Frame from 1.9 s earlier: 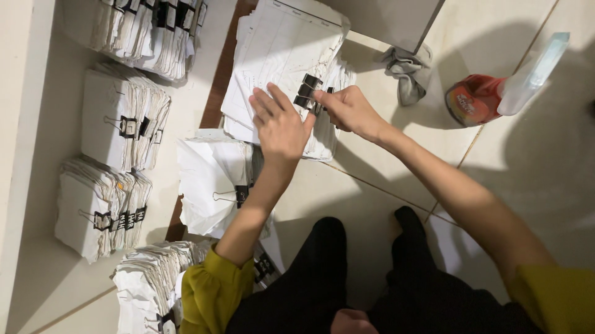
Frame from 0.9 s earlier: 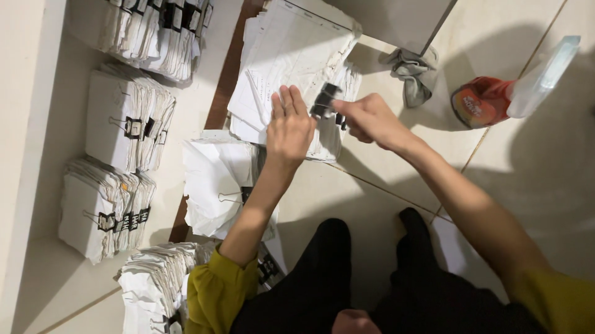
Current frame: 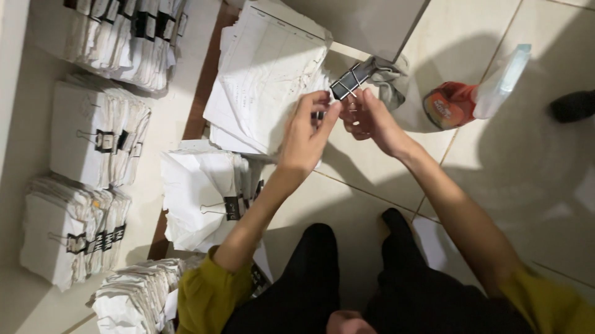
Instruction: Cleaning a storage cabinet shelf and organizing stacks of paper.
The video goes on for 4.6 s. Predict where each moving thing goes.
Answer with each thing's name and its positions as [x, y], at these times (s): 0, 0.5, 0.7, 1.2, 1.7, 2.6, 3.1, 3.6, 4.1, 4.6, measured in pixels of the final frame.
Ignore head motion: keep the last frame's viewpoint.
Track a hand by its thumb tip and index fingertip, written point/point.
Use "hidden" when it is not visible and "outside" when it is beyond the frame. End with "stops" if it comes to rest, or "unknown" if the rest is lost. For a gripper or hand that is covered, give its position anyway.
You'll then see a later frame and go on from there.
large black binder clip: [348, 83] [337, 115] [338, 118] [337, 113] [334, 106] [327, 90] [328, 85] [330, 80] [331, 74] [320, 81]
grey cleaning cloth: [387, 82] [370, 67] [374, 93] [338, 88] [335, 84] [347, 75] [340, 66] [328, 74] [352, 61] [363, 80]
left hand: [333, 109]/[323, 95] [341, 116]/[343, 113] [347, 128]/[340, 112] [353, 124]/[336, 102] [334, 97]/[333, 93] [335, 98]/[331, 94] [326, 78]/[332, 72] [305, 74]/[324, 64] [317, 79]/[336, 81] [303, 76]/[323, 63]
right hand: [364, 93]/[349, 112] [372, 93]/[372, 70] [382, 93]/[388, 81] [338, 92]/[355, 88] [337, 88]/[337, 69] [344, 77]/[351, 71] [337, 66]/[341, 53] [335, 80]/[339, 48] [369, 49]/[352, 60] [371, 68]/[356, 66]

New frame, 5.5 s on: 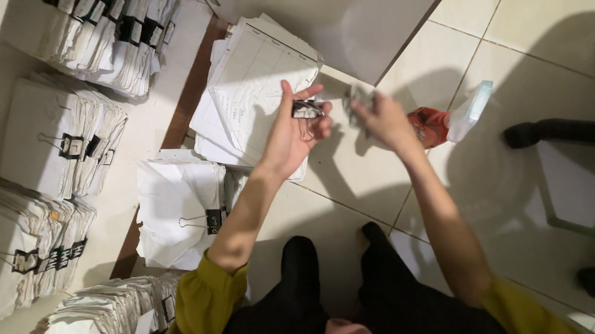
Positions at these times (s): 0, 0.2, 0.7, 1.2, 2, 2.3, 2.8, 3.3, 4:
large black binder clip: [308, 109] [304, 111] [328, 110] [325, 116] [308, 115] [336, 125] [337, 136] [332, 140] [324, 147]
grey cleaning cloth: [360, 108] [352, 142] [370, 137] stops
stack of worn printed forms: [257, 90] [257, 90] [257, 90] [257, 90] [257, 90] [272, 90] [266, 96] [267, 96] [274, 107]
left hand: [284, 85]/[323, 89] [277, 85]/[315, 97] [322, 112]/[319, 91] [289, 136]/[269, 95] [285, 130]/[267, 104] [282, 129]/[267, 106] [278, 128]/[267, 108] [288, 133]/[270, 107] [256, 131]/[250, 117]
right hand: [352, 105]/[360, 101] [344, 126]/[357, 116] [338, 108]/[330, 133] [332, 113]/[333, 133] [333, 90]/[319, 133] [322, 132]/[338, 139] [329, 147]/[348, 129] [290, 99]/[293, 104] [298, 100]/[307, 73]

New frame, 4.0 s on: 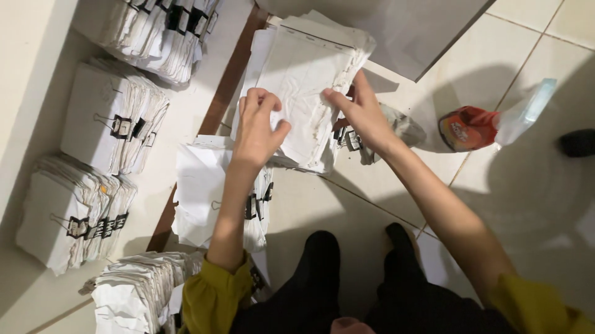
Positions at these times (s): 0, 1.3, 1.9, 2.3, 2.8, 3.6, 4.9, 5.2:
stack of worn printed forms: [305, 93] [309, 95] [307, 93] [309, 87] [287, 112] [260, 46] [287, 91] [291, 90]
left hand: [283, 123]/[277, 108] [277, 104]/[252, 87] [277, 125]/[255, 74] [278, 125]/[257, 68] [238, 125]/[242, 70] [238, 76]/[209, 55] [260, 116]/[263, 111] [263, 118]/[263, 114]
right hand: [327, 92]/[338, 65] [332, 105]/[338, 67] [335, 85]/[351, 50] [340, 79]/[356, 41] [342, 88]/[336, 54] [311, 47]/[316, 11] [334, 67]/[344, 64] [355, 67]/[339, 70]

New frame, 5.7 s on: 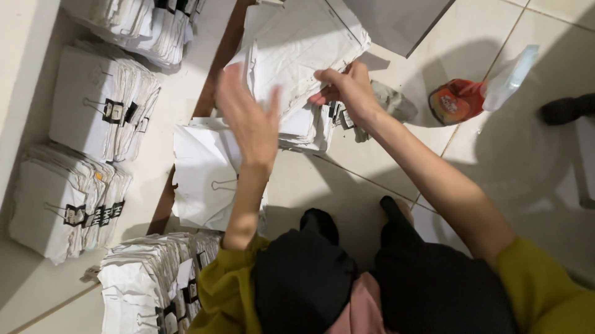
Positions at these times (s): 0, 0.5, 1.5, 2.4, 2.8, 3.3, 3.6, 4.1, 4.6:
large black binder clip: [346, 119] [346, 119] [322, 81] [330, 75] [330, 76] [328, 91] [315, 95] [310, 102] [307, 98]
stack of worn printed forms: [299, 58] [295, 54] [301, 59] [300, 58] [299, 60] [293, 52] [295, 52] [292, 53] [288, 52]
left hand: [279, 88]/[239, 70] [293, 93]/[302, 67] [305, 103]/[307, 74] [308, 102]/[321, 74] [309, 106]/[318, 73] [297, 100]/[303, 66] [296, 100]/[304, 70] [294, 107]/[300, 77] [291, 107]/[296, 76]
right hand: [321, 71]/[320, 78] [341, 46]/[340, 69] [351, 81]/[354, 81] [340, 65]/[345, 110] [339, 81]/[346, 114] [345, 100]/[357, 119] [332, 106]/[341, 127] [328, 112]/[340, 131] [324, 107]/[339, 127]

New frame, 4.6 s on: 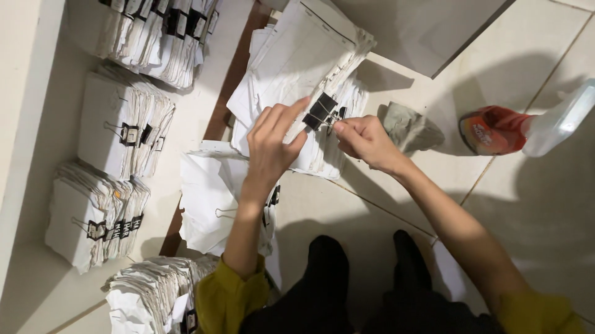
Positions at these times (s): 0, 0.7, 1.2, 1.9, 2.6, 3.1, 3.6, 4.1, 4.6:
stack of worn printed forms: [297, 71] [298, 78] [293, 77] [292, 73] [287, 86] [287, 88] [282, 91] stops
left hand: [300, 128]/[306, 99] [304, 130]/[308, 106] [303, 130]/[306, 111] [298, 129]/[303, 109] [298, 133]/[297, 114] [298, 136]/[301, 118] [300, 136]/[300, 115] [301, 135]/[300, 112] [298, 121]/[307, 100]
right hand: [337, 126]/[352, 148] [340, 124]/[354, 147] [340, 122]/[347, 142] [343, 124]/[340, 151] [340, 129]/[339, 150] [342, 128]/[341, 146] [336, 120]/[338, 139] [333, 116]/[341, 137] [334, 126]/[341, 143]

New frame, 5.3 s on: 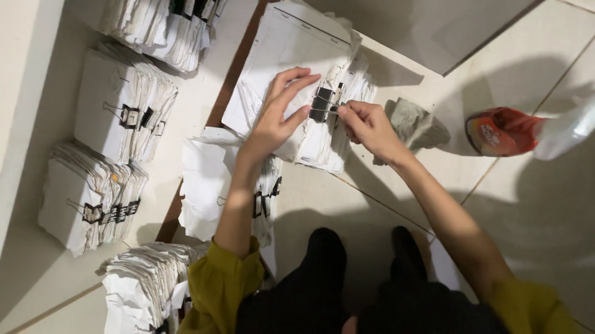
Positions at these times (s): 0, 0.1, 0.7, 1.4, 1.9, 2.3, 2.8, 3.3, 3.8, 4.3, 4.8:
large black binder clip: [322, 104] [321, 106] [332, 96] [321, 94] [321, 88] [315, 88] [313, 70] [323, 64] [328, 62] [240, 41] [6, 22]
stack of worn printed forms: [290, 77] [290, 76] [300, 69] [294, 69] [293, 67] [287, 69] [282, 76] [279, 83] [279, 71] [174, 26] outside
left hand: [309, 111]/[319, 82] [307, 115]/[317, 83] [311, 130]/[309, 102] [316, 120]/[312, 113] [314, 112]/[310, 105] [312, 114]/[309, 108] [301, 105]/[304, 96] [306, 103]/[310, 94] [227, 78]/[195, 70] [151, 67]/[124, 40] outside
right hand: [341, 111]/[347, 130] [341, 110]/[347, 129] [356, 96]/[358, 121] [339, 98]/[343, 120] [319, 88]/[331, 72] [318, 85]/[318, 77] [329, 85]/[324, 90] [315, 63]/[323, 94] [319, 60]/[310, 63] outside outside

